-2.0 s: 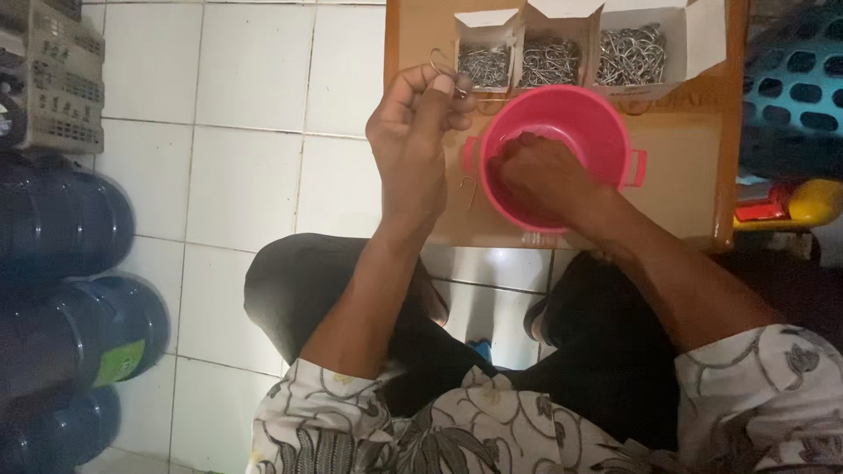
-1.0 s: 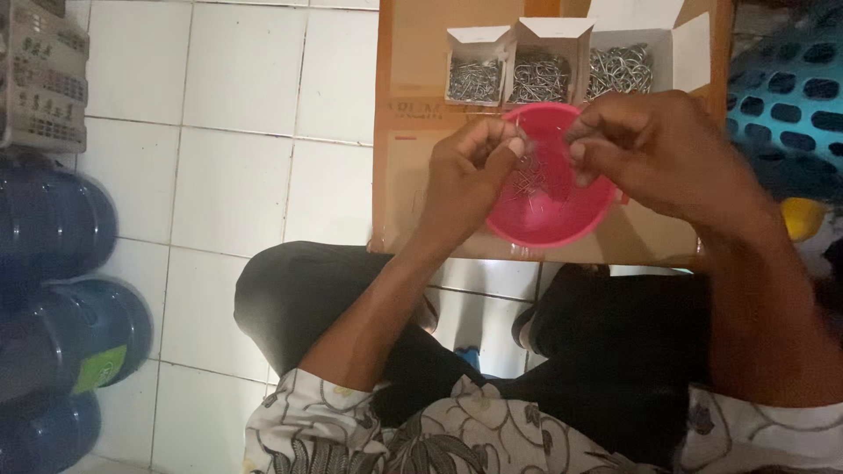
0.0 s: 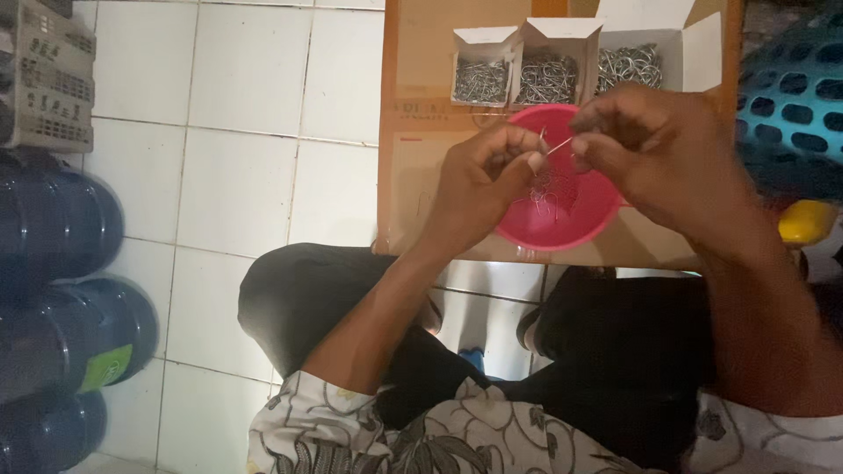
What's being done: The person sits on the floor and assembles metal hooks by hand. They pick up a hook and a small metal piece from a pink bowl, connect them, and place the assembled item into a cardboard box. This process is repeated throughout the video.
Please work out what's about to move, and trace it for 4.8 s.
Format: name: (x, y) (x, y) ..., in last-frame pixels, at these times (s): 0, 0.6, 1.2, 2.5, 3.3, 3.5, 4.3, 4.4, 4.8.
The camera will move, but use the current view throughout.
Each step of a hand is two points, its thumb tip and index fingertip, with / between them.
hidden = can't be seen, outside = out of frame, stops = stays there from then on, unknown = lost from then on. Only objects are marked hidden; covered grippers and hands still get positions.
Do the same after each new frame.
bunch of large metal fish hooks: (543, 149) (451, 94) (436, 92) (454, 106) (484, 121) (500, 127) (511, 132) (512, 133) (500, 128)
silver fish hook: (561, 145) (563, 92) hidden hidden hidden hidden hidden hidden hidden
left hand: (536, 157)/(542, 158) (445, 101)/(452, 92) (431, 102)/(441, 95) (447, 108)/(456, 103) (478, 123)/(486, 117) (496, 133)/(504, 130) (510, 135)/(516, 139) (508, 138)/(515, 136) (496, 135)/(502, 133)
right hand: (577, 143)/(572, 136) (573, 99)/(572, 96) (526, 73)/(526, 76) (529, 179)/(530, 171) (530, 151)/(522, 166) (528, 154)/(519, 148) (541, 143)/(525, 148) (538, 141)/(527, 148) (543, 145)/(532, 156)

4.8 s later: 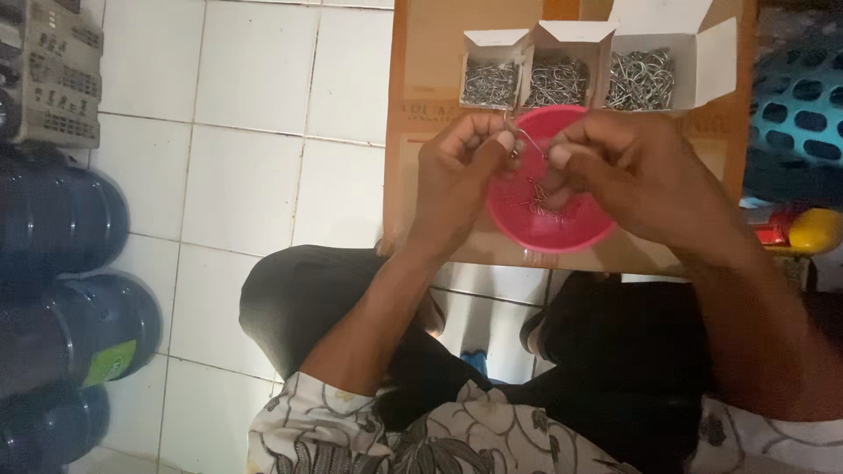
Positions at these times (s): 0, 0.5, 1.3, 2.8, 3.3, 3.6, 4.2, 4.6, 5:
bunch of large metal fish hooks: (510, 133) (513, 137) (453, 95) (487, 122) (536, 152) (550, 158) (549, 165) (469, 105) (394, 88)
silver fish hook: hidden hidden hidden (539, 158) (569, 172) (574, 169) (559, 154) (581, 117) hidden
left hand: (505, 140)/(511, 138) (508, 143)/(515, 141) (456, 95)/(465, 100) (480, 123)/(485, 121) (532, 156)/(538, 158) (544, 160)/(553, 164) (545, 167)/(550, 173) (464, 108)/(470, 106) (393, 93)/(401, 92)
right hand: (553, 151)/(542, 163) (551, 155)/(541, 176) (592, 139)/(582, 144) (552, 163)/(561, 185) (585, 154)/(577, 161) (589, 146)/(580, 150) (568, 159)/(563, 152) (596, 128)/(591, 124) (528, 90)/(526, 80)

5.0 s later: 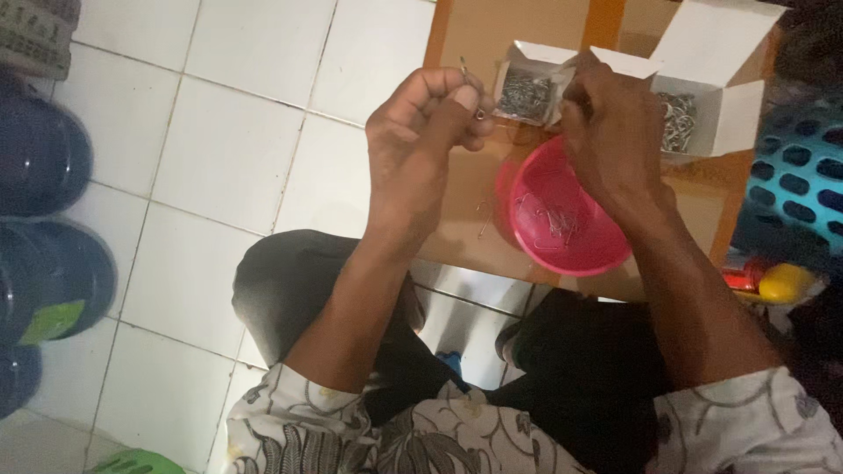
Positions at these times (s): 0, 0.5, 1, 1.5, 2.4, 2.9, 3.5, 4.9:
bunch of large metal fish hooks: (470, 88) (474, 97) (528, 120) (554, 142) (579, 162) (585, 158) (586, 170) (547, 145)
silver fish hook: hidden hidden hidden (577, 166) (600, 192) (607, 169) (599, 172) hidden
left hand: (468, 93)/(475, 94) (467, 102)/(478, 97) (520, 122)/(526, 123) (550, 147)/(554, 155) (577, 167)/(582, 166) (583, 166)/(589, 165) (582, 177)/(588, 174) (543, 144)/(548, 144)
right hand: (573, 112)/(575, 101) (585, 143)/(592, 159) (563, 194)/(560, 176) (586, 185)/(576, 168) (617, 205)/(608, 200) (617, 189)/(617, 182) (601, 186)/(605, 184) (547, 218)/(546, 208)

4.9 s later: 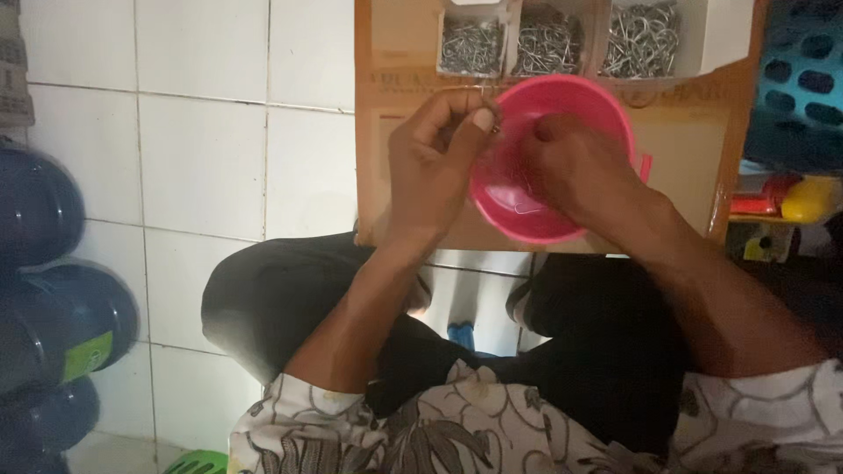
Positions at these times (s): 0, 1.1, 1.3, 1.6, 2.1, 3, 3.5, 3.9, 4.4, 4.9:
bunch of large metal fish hooks: (490, 113) (492, 114) (493, 114) (493, 115) (496, 120) (521, 130) (506, 119) (502, 115) (429, 86) (434, 93)
silver fish hook: hidden hidden hidden hidden hidden (537, 140) (540, 116) (522, 116) hidden hidden
left hand: (484, 113)/(492, 111) (486, 122)/(494, 121) (487, 121)/(497, 119) (485, 123)/(495, 123) (490, 122)/(499, 126) (518, 136)/(527, 135) (502, 128)/(513, 125) (495, 121)/(505, 116) (428, 96)/(438, 89) (430, 99)/(440, 97)
right hand: (521, 186)/(519, 174) (531, 159)/(531, 161) (586, 146)/(557, 136) (560, 150)/(561, 158) (526, 152)/(529, 147) (543, 137)/(538, 131) (556, 132)/(557, 125) (533, 128)/(536, 136) (524, 42)/(532, 47) (507, 66)/(536, 87)

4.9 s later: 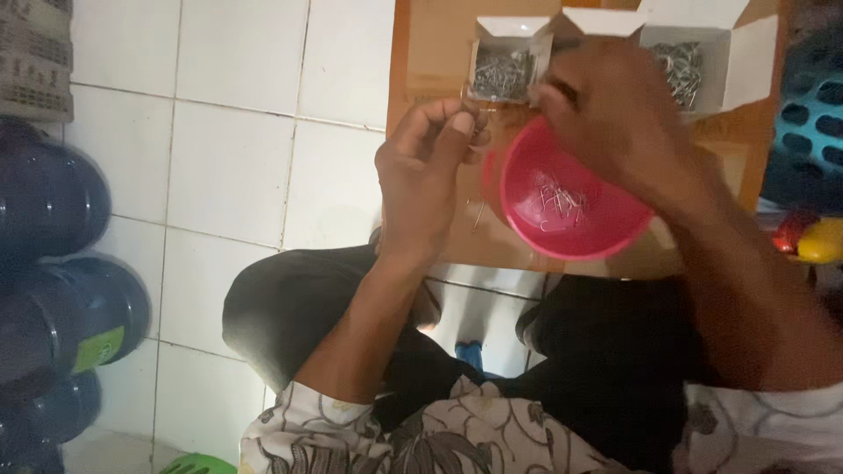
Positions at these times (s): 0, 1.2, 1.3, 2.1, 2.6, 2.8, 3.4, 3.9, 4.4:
bunch of large metal fish hooks: (468, 112) (518, 140) (534, 150) (536, 146) (544, 149) (540, 145) (561, 154) (511, 129) (455, 104)
silver fish hook: hidden (551, 172) (554, 168) (556, 157) (569, 153) (566, 169) (578, 160) (596, 107) hidden
silver fish hook: hidden hidden hidden (561, 175) (556, 159) (560, 157) (570, 161) (528, 136) (485, 111)
left hand: (464, 118)/(473, 116) (512, 144)/(519, 144) (527, 155)/(537, 150) (536, 152)/(538, 152) (541, 159)/(544, 155) (538, 154)/(544, 152) (544, 164)/(558, 159) (507, 126)/(516, 128) (456, 113)/(460, 106)
right hand: (535, 90)/(562, 111) (570, 181)/(582, 184) (587, 188)/(594, 186) (577, 160)/(578, 162) (590, 162)/(596, 166) (582, 172)/(583, 186) (598, 169)/(611, 174) (607, 107)/(609, 117) (536, 58)/(552, 65)

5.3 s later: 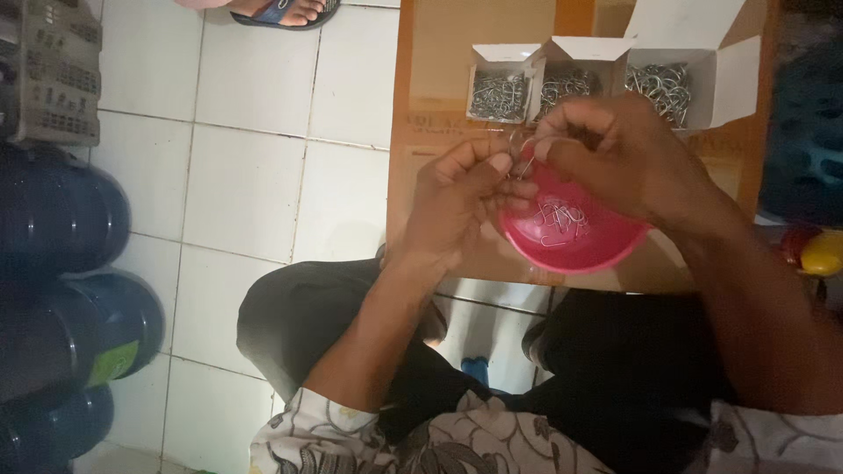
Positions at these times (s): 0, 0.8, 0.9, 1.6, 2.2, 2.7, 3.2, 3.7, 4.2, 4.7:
bunch of large metal fish hooks: (510, 153) (450, 121) (448, 122) (445, 121) (472, 130) (472, 135) (534, 177) (537, 183) (464, 129) (440, 122)
silver fish hook: (526, 165) (534, 81) (528, 79) (538, 76) hidden hidden hidden hidden hidden hidden
silver fish hook: hidden hidden hidden hidden hidden hidden (545, 188) (546, 193) (560, 103) (529, 68)
left hand: (507, 162)/(517, 152) (449, 130)/(455, 130) (447, 133)/(452, 128) (444, 131)/(453, 128) (471, 134)/(480, 130) (468, 138)/(479, 137) (529, 180)/(536, 182) (530, 189)/(541, 194) (461, 135)/(474, 136) (437, 131)/(449, 131)
right hand: (543, 141)/(535, 157) (541, 89)/(540, 95) (536, 88)/(541, 98) (551, 82)/(545, 87) (541, 164)/(540, 205) (537, 185)/(529, 198) (564, 178)/(555, 164) (560, 179)/(553, 171) (572, 107)/(572, 109) (543, 69)/(538, 70)

